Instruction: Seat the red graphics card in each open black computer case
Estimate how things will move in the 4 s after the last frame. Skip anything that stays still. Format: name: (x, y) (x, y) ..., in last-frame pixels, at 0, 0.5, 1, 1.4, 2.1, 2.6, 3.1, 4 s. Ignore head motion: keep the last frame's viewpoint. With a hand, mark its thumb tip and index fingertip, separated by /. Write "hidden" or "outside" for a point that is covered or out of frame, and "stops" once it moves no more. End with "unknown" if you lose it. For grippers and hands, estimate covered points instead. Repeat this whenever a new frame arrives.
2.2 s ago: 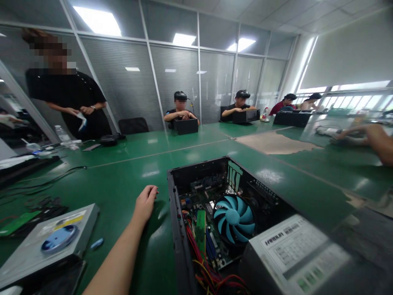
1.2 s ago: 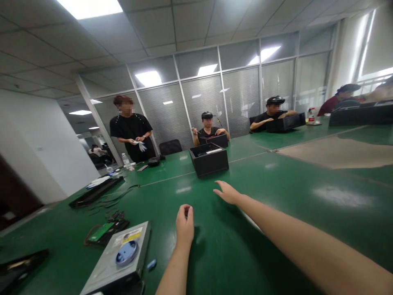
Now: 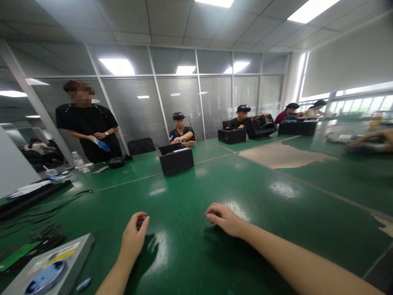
left hand: (148, 219)/(146, 217) (152, 220)/(149, 217) (151, 221)/(149, 217) (153, 221)/(151, 218) (141, 215)/(142, 213) (114, 222)/(134, 215) (119, 226)/(134, 216) (128, 223)/(135, 216)
right hand: (208, 217)/(206, 218) (209, 213)/(208, 213) (224, 191)/(214, 197) (234, 185)/(217, 193) (236, 184)/(218, 192) (233, 186)/(217, 196) (233, 187)/(216, 194) (213, 209)/(225, 211)

